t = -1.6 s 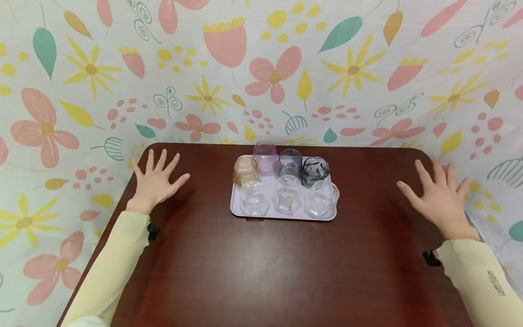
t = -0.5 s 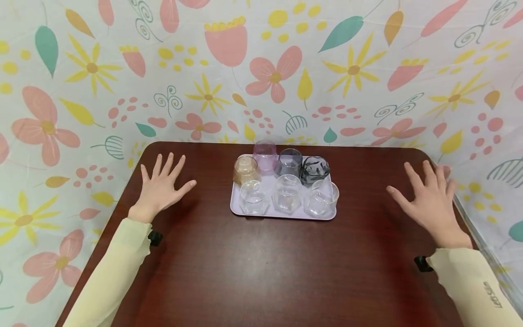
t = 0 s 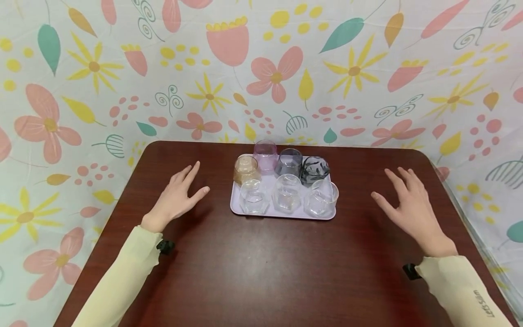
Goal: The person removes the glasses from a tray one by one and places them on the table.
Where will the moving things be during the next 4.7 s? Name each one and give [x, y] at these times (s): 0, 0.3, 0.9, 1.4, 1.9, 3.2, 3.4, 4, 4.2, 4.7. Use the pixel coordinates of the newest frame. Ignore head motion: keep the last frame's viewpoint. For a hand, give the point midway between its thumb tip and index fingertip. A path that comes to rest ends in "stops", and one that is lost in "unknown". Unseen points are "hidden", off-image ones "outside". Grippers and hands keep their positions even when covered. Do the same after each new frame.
clear faceted glass: [321, 199] [321, 199] [321, 199] [321, 199] [321, 199] [338, 194] [345, 189] [356, 170] [355, 164] [351, 154]
left hand: [211, 176] [225, 183] [237, 189] [240, 191] stops
right hand: [389, 183] [377, 187] [352, 191] [340, 195] [336, 195] [351, 188] [358, 185] [369, 165] [369, 157] [364, 146]

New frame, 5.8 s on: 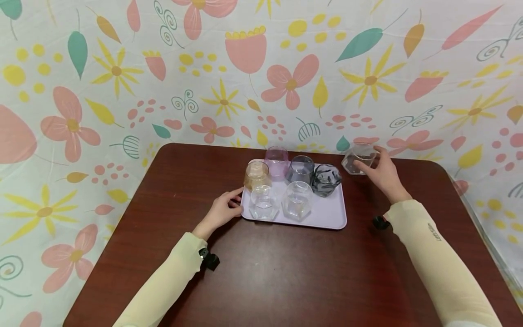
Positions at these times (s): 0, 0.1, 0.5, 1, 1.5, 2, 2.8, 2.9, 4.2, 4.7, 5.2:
black-streaked glass: [326, 180] [326, 180] [326, 180] [326, 180] [326, 180] [326, 180] [331, 182] [335, 182] [391, 184] [397, 175] [393, 164]
right hand: [375, 153] [378, 155] [382, 159] [357, 170] [339, 176] [336, 174] [339, 177] [344, 177] [402, 176] [410, 167] [403, 156]

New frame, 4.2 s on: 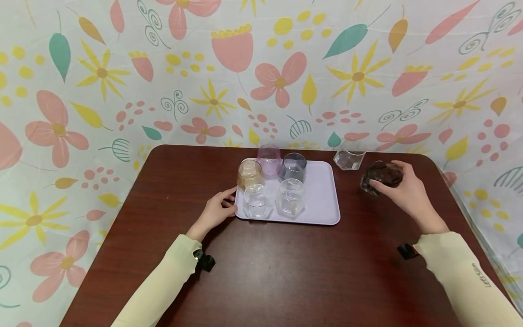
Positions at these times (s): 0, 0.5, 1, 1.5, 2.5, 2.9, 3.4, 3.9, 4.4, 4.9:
black-streaked glass: [381, 178] [387, 169] [382, 159] [379, 156] stops
right hand: [392, 170] [400, 162] [392, 151] [386, 148] [392, 150] [400, 155] [390, 169] [366, 180] [340, 190] [317, 195]

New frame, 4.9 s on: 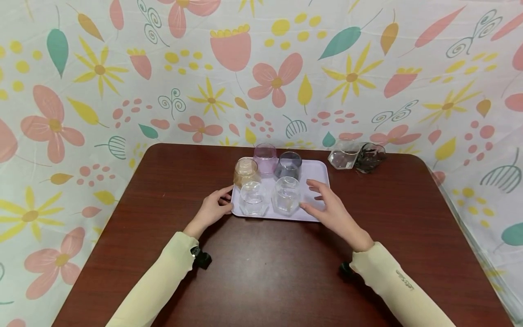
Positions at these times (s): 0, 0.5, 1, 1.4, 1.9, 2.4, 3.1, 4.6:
clear iridescent glass: [287, 196] [287, 197] [288, 197] [294, 198] [313, 199] [338, 197] [370, 190] [406, 164]
right hand: [313, 193] [299, 191] [297, 191] [303, 192] [324, 193] [350, 192] [383, 187] [419, 161]

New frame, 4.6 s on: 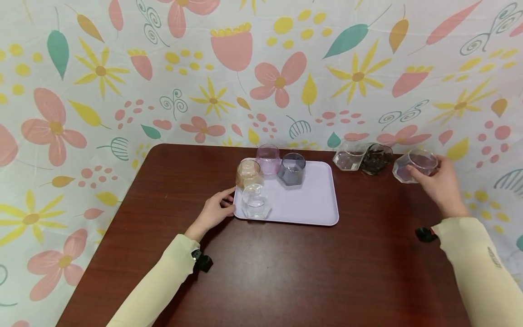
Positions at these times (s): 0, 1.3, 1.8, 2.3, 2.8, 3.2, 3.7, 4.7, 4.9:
right hand: [429, 163] [426, 153] [430, 156] [430, 166] [418, 174] [405, 179] [384, 183] [339, 177] [334, 173]

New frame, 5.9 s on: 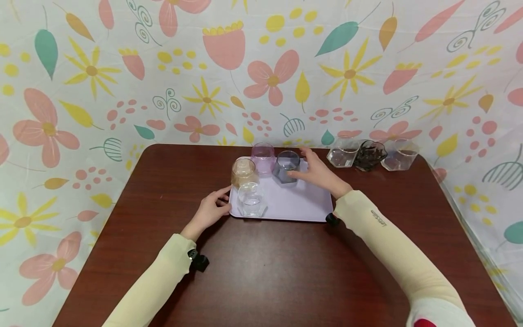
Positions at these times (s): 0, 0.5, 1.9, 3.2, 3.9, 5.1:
smoky gray glass: [286, 167] [287, 167] [324, 177] [349, 175] [349, 174] [341, 178]
right hand: [303, 159] [296, 162] [336, 170] [362, 167] [364, 165] [341, 148]

